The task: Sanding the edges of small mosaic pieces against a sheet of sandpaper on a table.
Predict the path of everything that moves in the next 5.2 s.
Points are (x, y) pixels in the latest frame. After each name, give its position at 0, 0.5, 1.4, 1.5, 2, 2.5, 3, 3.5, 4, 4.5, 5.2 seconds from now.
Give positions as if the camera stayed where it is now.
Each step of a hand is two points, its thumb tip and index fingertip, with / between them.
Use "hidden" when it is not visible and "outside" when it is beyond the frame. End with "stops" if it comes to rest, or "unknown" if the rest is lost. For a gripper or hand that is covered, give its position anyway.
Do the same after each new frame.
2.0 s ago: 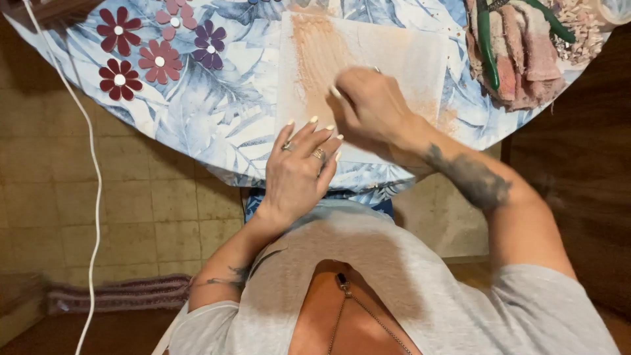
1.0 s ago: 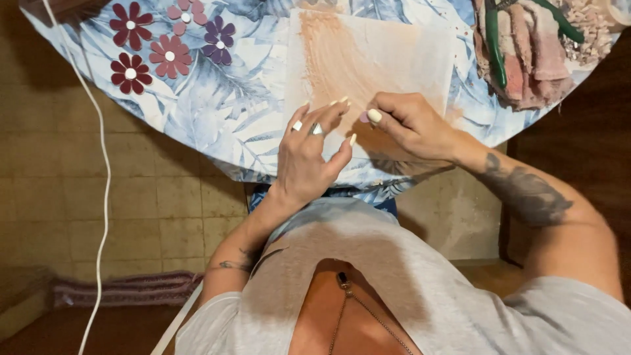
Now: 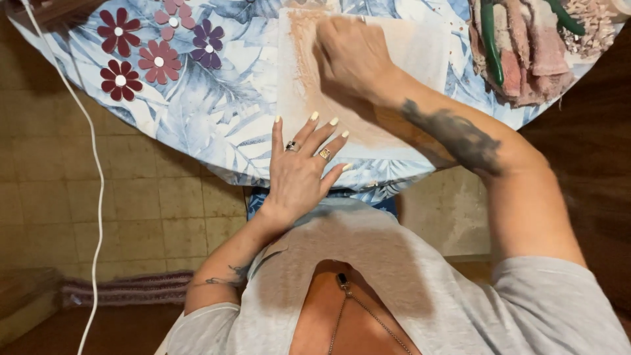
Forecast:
small rounded mauve mosaic petal: hidden hidden (354, 122) (351, 124) (353, 118) (354, 113) (355, 108) (354, 113) (353, 119) (347, 124) (340, 124)
left hand: (347, 165)/(345, 137) (348, 169)/(345, 138) (347, 129)/(358, 108) (345, 132)/(355, 112) (344, 165)/(343, 138) (335, 137)/(340, 109) (343, 106)/(363, 95) (345, 98)/(365, 113) (345, 104)/(364, 119) (338, 117)/(359, 118) (328, 119)/(352, 119)
right hand: (321, 40)/(333, 46) (435, 134)/(438, 139) (361, 120)/(350, 135) (352, 119)/(342, 134) (312, 38)/(318, 40) (391, 105)/(392, 107) (361, 113)/(350, 122) (359, 117)/(346, 125) (360, 128)/(346, 126) (349, 118)/(341, 134) (352, 131)/(335, 134)

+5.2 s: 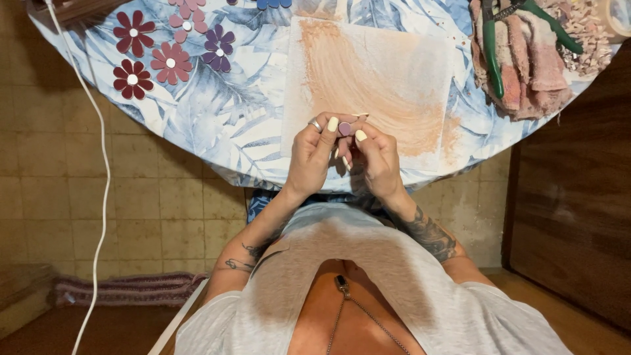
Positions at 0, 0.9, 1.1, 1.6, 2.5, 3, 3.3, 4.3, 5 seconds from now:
small rounded mauve mosaic petal: (344, 128) (346, 130) (345, 130) (347, 131) hidden hidden hidden (354, 132) (357, 131)
left hand: (332, 122)/(355, 123) (334, 123)/(355, 123) (332, 124)/(353, 122) (330, 124)/(353, 122) (332, 142)/(337, 127) (327, 166)/(327, 149) (333, 167)/(330, 149) (345, 148)/(346, 126) (330, 169)/(330, 149)
right hand: (355, 135)/(338, 138) (353, 138)/(340, 138) (351, 136)/(340, 139) (354, 132)/(343, 139) (351, 122)/(350, 132) (326, 139)/(335, 133) (414, 128)/(414, 124) (354, 127)/(358, 135) (391, 143)/(392, 139)

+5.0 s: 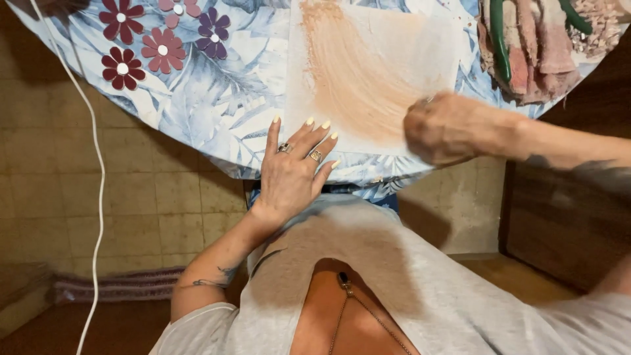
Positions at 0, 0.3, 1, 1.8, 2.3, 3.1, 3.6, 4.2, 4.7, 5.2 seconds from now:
small rounded mauve mosaic petal: (363, 121) (365, 120) (362, 118) (360, 119) hidden hidden hidden (372, 87) (363, 80) (367, 82)
left hand: (335, 160)/(335, 140) (348, 136)/(352, 107) (355, 130)/(365, 107) (357, 127)/(360, 117) (368, 147)/(361, 115) (369, 153)/(359, 113) (369, 154)/(360, 113) (365, 106)/(370, 79) (351, 96)/(360, 70) (360, 132)/(349, 97)
right hand: (397, 132)/(397, 127) (370, 121)/(368, 128) (366, 114)/(371, 130) (363, 118)/(368, 130) (334, 65)/(348, 68) (415, 90)/(413, 81) (384, 83)/(384, 77) (378, 83)/(378, 99) (369, 69)/(374, 92) (379, 73)/(383, 66)

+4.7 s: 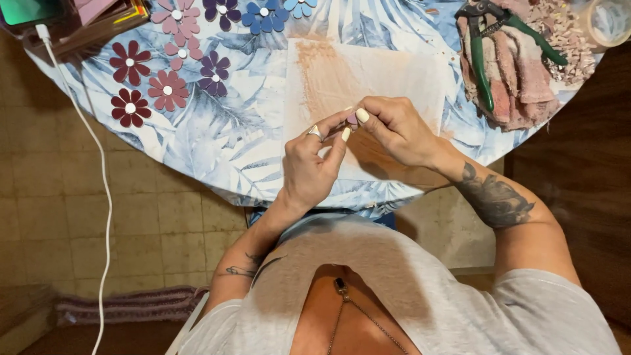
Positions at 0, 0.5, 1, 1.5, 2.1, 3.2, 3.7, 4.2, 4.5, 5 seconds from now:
small rounded mauve mosaic petal: (352, 118) (356, 120) (360, 121) (363, 123) (353, 117) (302, 115) hidden hidden hidden (351, 135)
left hand: (341, 133)/(349, 110) (352, 162)/(342, 129) (351, 166)/(339, 129) (353, 140)/(358, 119) (338, 133)/(347, 118) (298, 127)/(304, 112) (335, 149)/(332, 125) (344, 144)/(340, 122) (355, 126)/(353, 133) (339, 146)/(348, 126)
right hand: (357, 109)/(363, 129) (369, 106)/(372, 99) (419, 111)/(417, 104) (370, 122)/(379, 131) (360, 111)/(367, 130) (310, 115)/(319, 132) (363, 97)/(369, 99) (397, 124)/(403, 125) (357, 137)/(345, 145) (360, 137)/(346, 147)

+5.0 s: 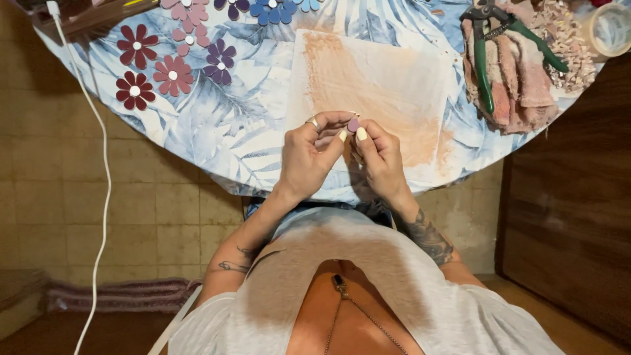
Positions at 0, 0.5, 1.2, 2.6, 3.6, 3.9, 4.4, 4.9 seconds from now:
small rounded mauve mosaic petal: (353, 125) (346, 127) (223, 89) hidden (196, 45) stops
small angular mauve mosaic petal: (182, 49) (182, 49) (182, 49) hidden (341, 108) (356, 121) (364, 122) hidden
left hand: (340, 136)/(350, 117) (339, 135)/(346, 119) (229, 100)/(220, 94) (189, 51)/(166, 41) (339, 116)/(329, 102) (360, 127)/(363, 111) (367, 140)/(355, 110) (363, 174)/(359, 142)
right hand: (361, 129)/(347, 138) (353, 133)/(340, 142) (241, 94)/(238, 85) (278, 59)/(273, 56) (344, 101)/(343, 113) (363, 114)/(363, 125) (366, 121)/(366, 133) (376, 136)/(389, 132)

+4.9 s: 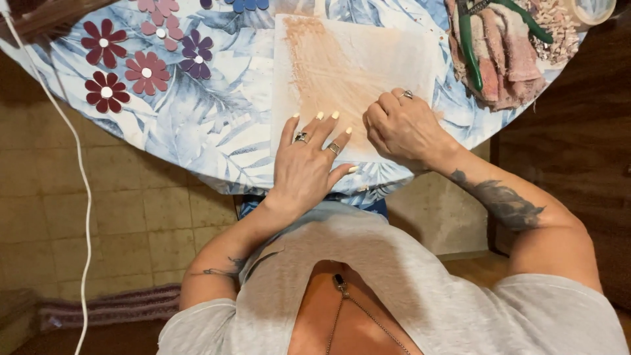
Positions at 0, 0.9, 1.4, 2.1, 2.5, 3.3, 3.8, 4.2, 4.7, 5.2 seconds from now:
small angular mauve mosaic petal: hidden hidden hidden hidden hidden hidden (342, 115) (339, 119) (375, 129) hidden
left hand: (356, 165)/(349, 133) (352, 172)/(347, 132) (358, 175)/(348, 131) (363, 181)/(346, 132) (360, 181)/(344, 130) (356, 186)/(343, 136) (351, 115)/(350, 107) (339, 131)/(346, 106) (332, 154)/(333, 127) (335, 167)/(332, 134)
right hand: (366, 125)/(379, 119) (298, 30)/(312, 38) (350, 115)/(354, 113) (394, 112)/(397, 120) (390, 125)/(392, 123) (428, 145)/(422, 143) (349, 117)/(340, 131) (346, 114)/(337, 131) (382, 128)/(390, 135) (298, 65)/(309, 75)

